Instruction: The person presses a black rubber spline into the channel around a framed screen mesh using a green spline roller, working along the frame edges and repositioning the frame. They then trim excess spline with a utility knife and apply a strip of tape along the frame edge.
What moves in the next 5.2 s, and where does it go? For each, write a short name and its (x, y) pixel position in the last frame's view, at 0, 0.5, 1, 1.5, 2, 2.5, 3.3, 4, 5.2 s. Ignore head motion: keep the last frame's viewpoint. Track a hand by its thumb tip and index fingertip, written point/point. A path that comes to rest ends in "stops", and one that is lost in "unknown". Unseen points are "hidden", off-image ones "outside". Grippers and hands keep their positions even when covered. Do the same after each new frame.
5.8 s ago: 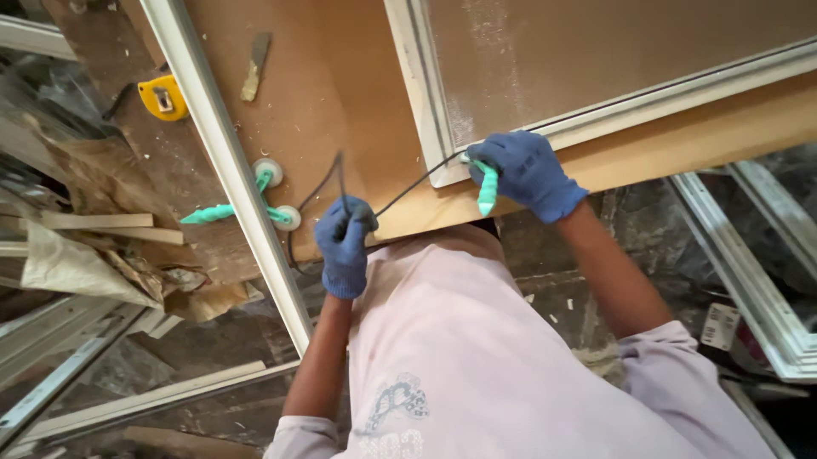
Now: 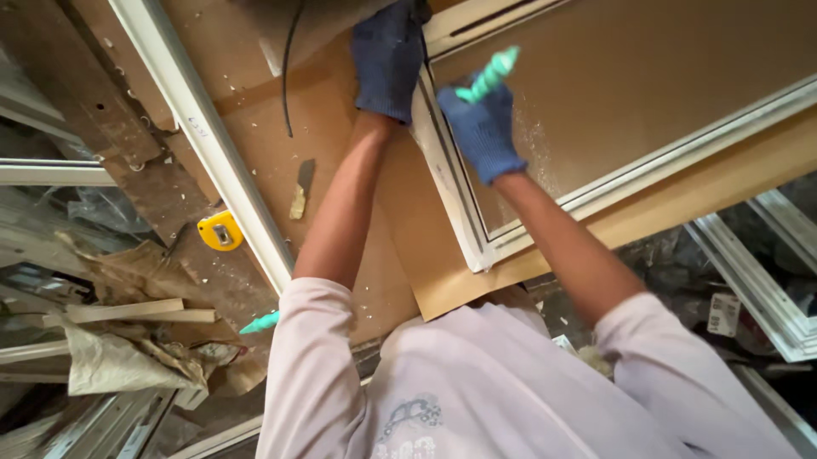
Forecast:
green spline roller: (488, 78) (506, 191) (539, 256) (612, 284) (706, 198) (614, 216) (733, 160) (755, 126) outside
black rubber spline: (294, 26) (288, 32) (282, 38) (358, 79) (358, 177) (378, 142) (371, 153) (450, 214) (450, 214)
white framed mesh screen: (638, 83) (636, 86) (633, 90) (631, 67) stops
right hand: (435, 72)/(458, 86) (475, 191)/(485, 197) (503, 262)/(511, 269) (579, 268)/(578, 265) (664, 184)/(667, 173) (582, 204)/(579, 187) (687, 146)/(670, 147) (760, 104)/(756, 115) outside/(816, 122)

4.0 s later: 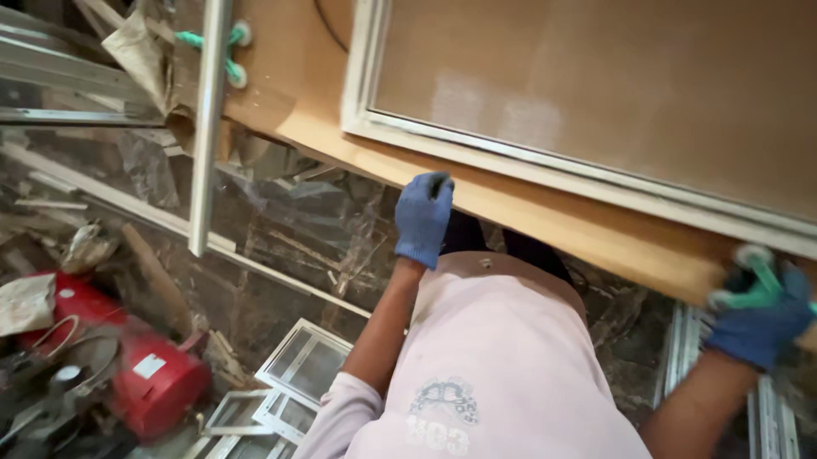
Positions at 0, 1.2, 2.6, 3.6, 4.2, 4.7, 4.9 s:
green spline roller: (760, 288) outside outside outside outside outside outside
large brown paper sheet: (574, 229) (574, 229) (661, 268) (625, 243) (602, 277) (583, 300) (583, 300)
left hand: (446, 181)/(440, 172) (458, 182)/(473, 168) (398, 174)/(423, 148) (421, 184)/(435, 174) (421, 181)/(432, 165) (408, 226)/(420, 227) (470, 238)/(475, 228)
right hand: (782, 269)/(768, 276) outside outside outside outside outside outside

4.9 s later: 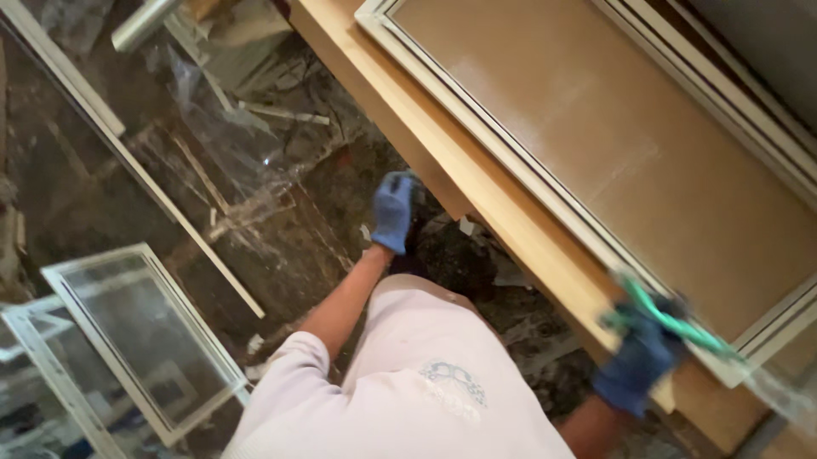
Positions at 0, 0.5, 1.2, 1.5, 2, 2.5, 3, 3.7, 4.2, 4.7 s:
green spline roller: (664, 321) (413, 120) outside outside outside outside outside hidden hidden hidden
large brown paper sheet: (492, 201) (492, 201) (492, 201) (417, 112) (463, 183) (457, 158) (469, 180) (475, 198) (489, 207) (478, 188)
left hand: (407, 175)/(413, 173) (414, 114)/(422, 115) (336, 3)/outside (338, 35)/(322, 21) (326, 57)/(312, 51) (305, 43)/(308, 18) (341, 80)/(344, 69) (357, 63)/(348, 29) (389, 95)/(355, 60) (343, 30)/(304, 8)
right hand: (645, 312)/(659, 300) (415, 129)/(417, 110) outside outside (333, 113)/(343, 70) (358, 100)/(352, 83) (362, 112)/(365, 87) (405, 123)/(409, 117) (402, 122)/(402, 101) (372, 148)/(369, 115)

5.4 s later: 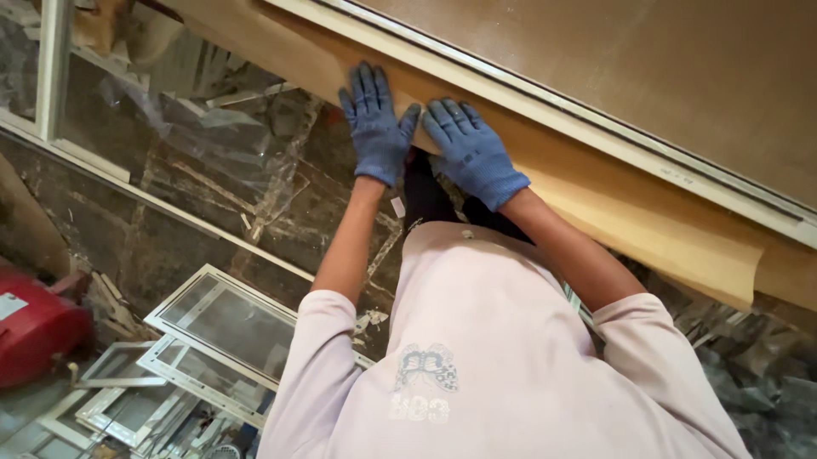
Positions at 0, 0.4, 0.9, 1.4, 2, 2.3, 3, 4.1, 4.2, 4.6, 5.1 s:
large brown paper sheet: (523, 159) (480, 155) (469, 150) (470, 149) (450, 142) (485, 147) (467, 135) (380, 93) (383, 87) (366, 80) (391, 112)
left hand: (414, 100)/(368, 64) (367, 51)/(312, 40) (318, 45)/(266, 41) (290, 29)/(237, 29) (256, 2)/(200, 4) (418, 114)/(407, 102) (286, 76)/(239, 88) (193, 11)/(200, 9) (205, 10)/(219, 23) (198, 3)/(201, 4) (202, 13)/(210, 12)
right hand: (438, 162)/(429, 118) (449, 185)/(442, 156) (511, 216)/(508, 190) (590, 256)/(585, 233) (759, 373)/(755, 379) (762, 302)/(759, 300) (564, 148)/(559, 138) unknown

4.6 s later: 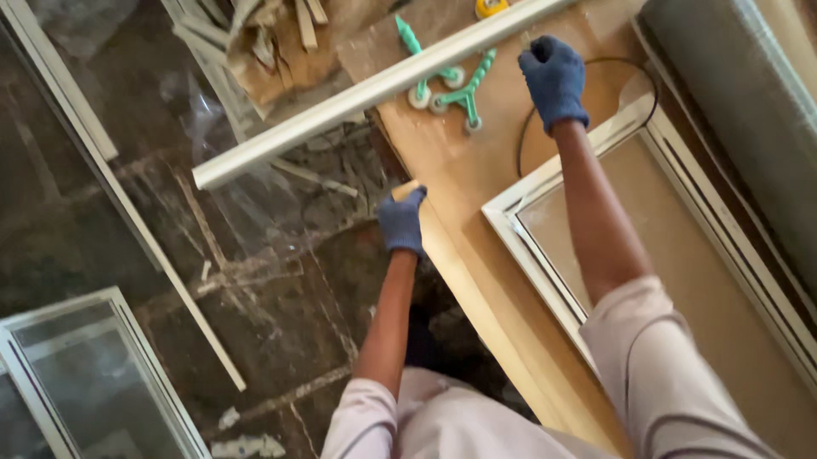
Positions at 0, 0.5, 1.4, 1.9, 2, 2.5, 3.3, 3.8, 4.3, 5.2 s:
small knife blade with taped handle: (527, 43) (445, 186) (426, 178) (434, 203) (440, 220) (462, 247) (498, 313) (527, 369) (551, 403) (561, 416)
large brown paper sheet: (523, 325) (528, 358) (539, 379) (538, 376) (540, 382) (558, 386) (568, 396) (587, 448) outside outside
left hand: (421, 184)/(417, 181) (412, 185)/(411, 182) (415, 190)/(413, 183) (414, 193)/(412, 186) (412, 195)/(412, 186) (428, 221)/(411, 217) (443, 246)/(435, 255) (502, 352)/(486, 344) (504, 363)/(494, 361) (536, 427)/(527, 410)
right hand: (516, 42)/(524, 38) (466, 184)/(448, 178) (432, 188)/(434, 183) (436, 212)/(434, 203) (443, 225)/(438, 217) (469, 251)/(469, 239) (504, 321)/(503, 315) (533, 377)/(529, 369) (560, 410)/(558, 401) (565, 419)/(565, 413)

